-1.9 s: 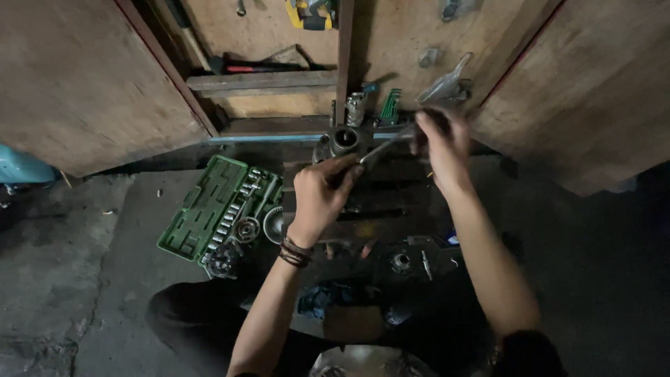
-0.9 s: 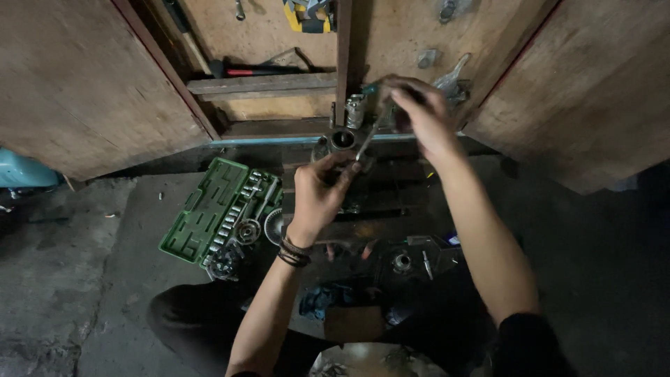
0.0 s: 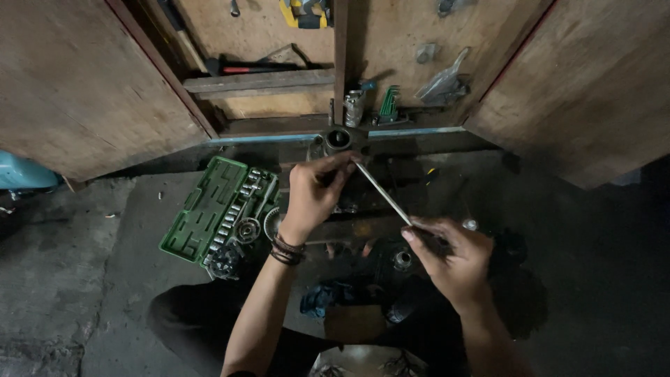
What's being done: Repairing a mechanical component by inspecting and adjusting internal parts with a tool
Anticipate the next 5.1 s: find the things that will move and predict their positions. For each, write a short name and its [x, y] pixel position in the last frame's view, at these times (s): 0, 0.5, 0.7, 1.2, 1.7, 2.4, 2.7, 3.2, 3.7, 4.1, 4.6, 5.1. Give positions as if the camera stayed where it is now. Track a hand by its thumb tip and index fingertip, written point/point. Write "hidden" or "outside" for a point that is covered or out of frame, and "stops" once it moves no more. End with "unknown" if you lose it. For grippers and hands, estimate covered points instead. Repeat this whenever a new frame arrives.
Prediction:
L-shaped steel hex wrench: [385, 196] [356, 206] [364, 205] [387, 141] [356, 125] [388, 144] [389, 187] [376, 202] [358, 208] [348, 205] [347, 206] [395, 181]
left hand: [347, 166]/[356, 154] [340, 182]/[356, 159] [344, 178]/[357, 159] [352, 171]/[354, 157] [355, 169]/[350, 159] [345, 165]/[349, 151] [348, 162]/[357, 153] [349, 173]/[359, 161] [349, 175]/[361, 162] [342, 183]/[356, 157] [342, 174]/[352, 157] [349, 180]/[361, 162]
right hand: [406, 230]/[412, 223] [347, 269]/[352, 254] [362, 260]/[366, 247] [417, 113]/[417, 109] [342, 94]/[341, 81] [416, 131]/[423, 130] [407, 218]/[422, 210] [381, 251]/[394, 240] [346, 271]/[355, 255] [330, 267]/[337, 249] [335, 257]/[338, 246] [428, 205]/[419, 194]

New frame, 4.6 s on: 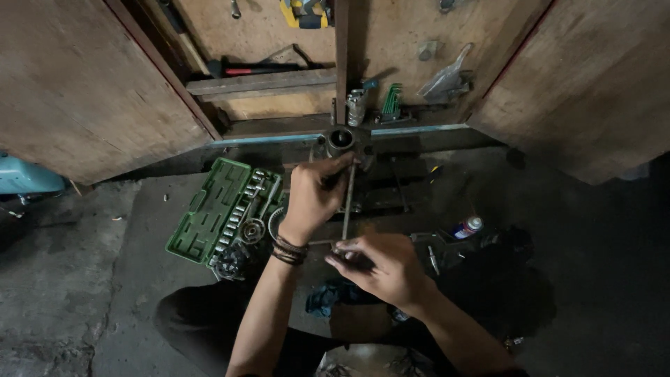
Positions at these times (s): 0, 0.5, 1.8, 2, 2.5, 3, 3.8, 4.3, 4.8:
L-shaped steel hex wrench: [348, 205] [395, 180] [375, 129] [391, 156] [383, 195] [376, 202] [388, 145] [366, 128] [391, 154]
left hand: [342, 174]/[352, 157] [349, 180]/[360, 161] [342, 167]/[340, 134] [347, 167]/[354, 150] [351, 167]/[361, 158] [345, 179]/[361, 161] [350, 170]/[357, 156] [346, 174]/[350, 163] [348, 170]/[349, 157]
right hand: [336, 256]/[339, 245] [428, 204]/[419, 192] [407, 112]/[407, 106] [431, 171]/[429, 159] [398, 227]/[393, 207] [385, 242]/[381, 209] [420, 138]/[406, 126] [391, 102]/[365, 95] [428, 162]/[426, 147]

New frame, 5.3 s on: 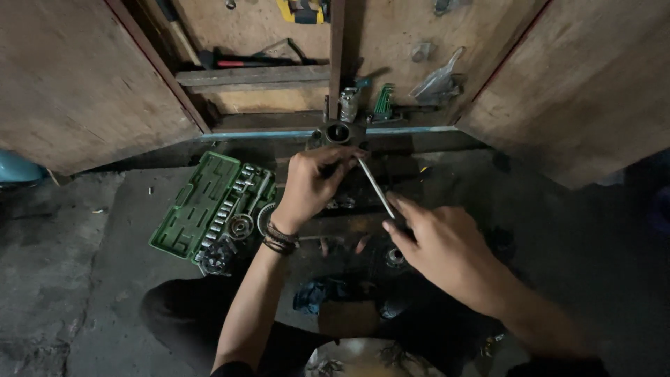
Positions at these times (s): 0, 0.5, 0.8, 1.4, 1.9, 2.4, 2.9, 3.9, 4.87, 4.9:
L-shaped steel hex wrench: [378, 190] [360, 195] [354, 197] [362, 194] [392, 174] [358, 120] [356, 118] [373, 98] [391, 37] [392, 36]
left hand: [351, 161]/[360, 150] [339, 173]/[352, 153] [336, 174]/[354, 153] [343, 175]/[358, 152] [350, 169]/[359, 154] [348, 165]/[348, 151] [350, 161]/[350, 152] [355, 153]/[352, 126] [365, 104]/[363, 65] [365, 103]/[364, 64]
right hand: [391, 231]/[383, 202] [360, 253]/[357, 195] [347, 256]/[338, 237] [362, 240]/[358, 188] [419, 203]/[414, 194] [370, 97]/[360, 90] [357, 90]/[348, 86] [406, 70]/[389, 63] [456, 4]/[466, 36] [460, 3]/[474, 43]

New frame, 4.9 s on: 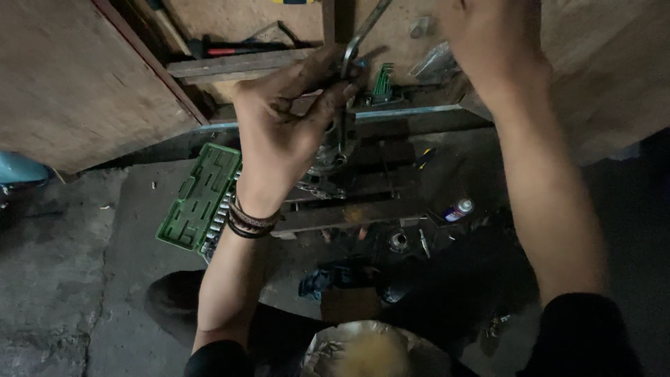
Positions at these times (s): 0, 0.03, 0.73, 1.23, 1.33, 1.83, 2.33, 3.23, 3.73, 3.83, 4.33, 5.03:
L-shaped steel hex wrench: [373, 18] [374, 16] [437, 55] [421, 127] [428, 138] [424, 176] [422, 202] [405, 168] stops
round metal motor housing: [330, 155] [330, 155] [330, 155] [330, 155] [330, 155] [330, 155] [330, 155] [330, 155] [330, 155] [330, 155] [322, 144] [319, 142]
long dark bolt: [343, 124] [343, 123] [408, 167] [390, 180] [394, 187] [402, 192] [409, 197] hidden hidden hidden hidden hidden
left hand: [346, 91]/[339, 49] [345, 90]/[340, 48] [410, 125]/[413, 96] [396, 142]/[399, 131] [400, 152]/[405, 142] [424, 189]/[422, 182] [428, 249]/[431, 247] [363, 266]/[371, 249] [333, 225]/[317, 203] [351, 208]/[279, 178] [365, 188]/[293, 169] [318, 199]/[293, 142]
right hand: outside/[456, 13] outside/[465, 20] [487, 50]/[474, 32] [436, 147]/[426, 133] [427, 158]/[431, 156] [424, 204]/[421, 206] [425, 215]/[418, 220] [398, 178]/[410, 186] [399, 176]/[410, 186] [398, 174]/[408, 185] [394, 172]/[403, 182] [395, 174]/[404, 179]

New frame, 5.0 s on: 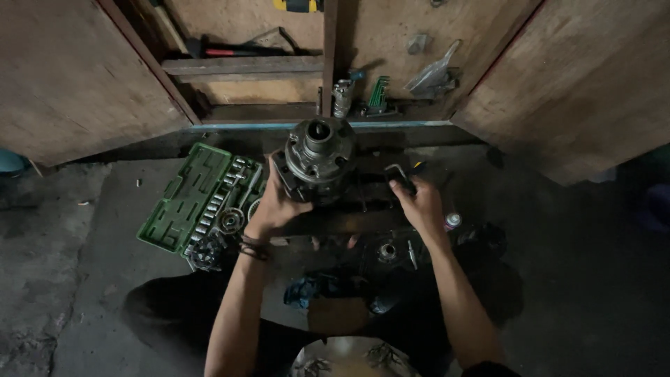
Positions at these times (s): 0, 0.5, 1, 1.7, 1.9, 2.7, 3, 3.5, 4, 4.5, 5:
L-shaped steel hex wrench: [403, 177] [401, 166] [354, 168] [344, 176] [344, 175] [347, 187] [347, 183] [350, 179] [344, 182] [350, 190] [350, 181]
left hand: [313, 208]/[290, 148] [308, 209]/[280, 143] [307, 211]/[250, 138] [320, 170]/[343, 163] [322, 169]/[341, 167] [325, 174]/[345, 167] [322, 177]/[343, 169] [344, 184]/[323, 143] [341, 164]/[305, 132] [336, 171]/[308, 139] [326, 170]/[304, 136]
right hand: [391, 185]/[400, 191] [403, 175]/[401, 171] [360, 171]/[351, 164] [351, 188]/[347, 178] [350, 191]/[346, 177] [350, 208]/[355, 197] [355, 202]/[357, 181] [365, 199]/[359, 175] [364, 204]/[359, 183] [381, 217]/[363, 186] [384, 199]/[375, 186]

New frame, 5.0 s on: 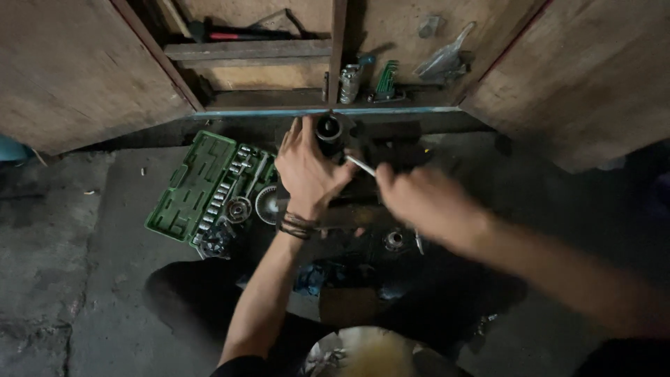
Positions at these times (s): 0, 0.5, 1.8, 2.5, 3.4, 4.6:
L-shaped steel hex wrench: [367, 169] [368, 149] [361, 134] [390, 156] [369, 180] [346, 203]
left hand: [345, 157]/[324, 121] [357, 163]/[331, 120] [361, 185]/[334, 106] [363, 183]/[335, 112] [344, 162]/[358, 149] [343, 177]/[366, 159]
right hand: [403, 188]/[393, 175] [384, 131]/[374, 127] [367, 139]/[381, 122] [410, 171]/[408, 166] [374, 207]/[375, 200] [342, 209]/[333, 204]

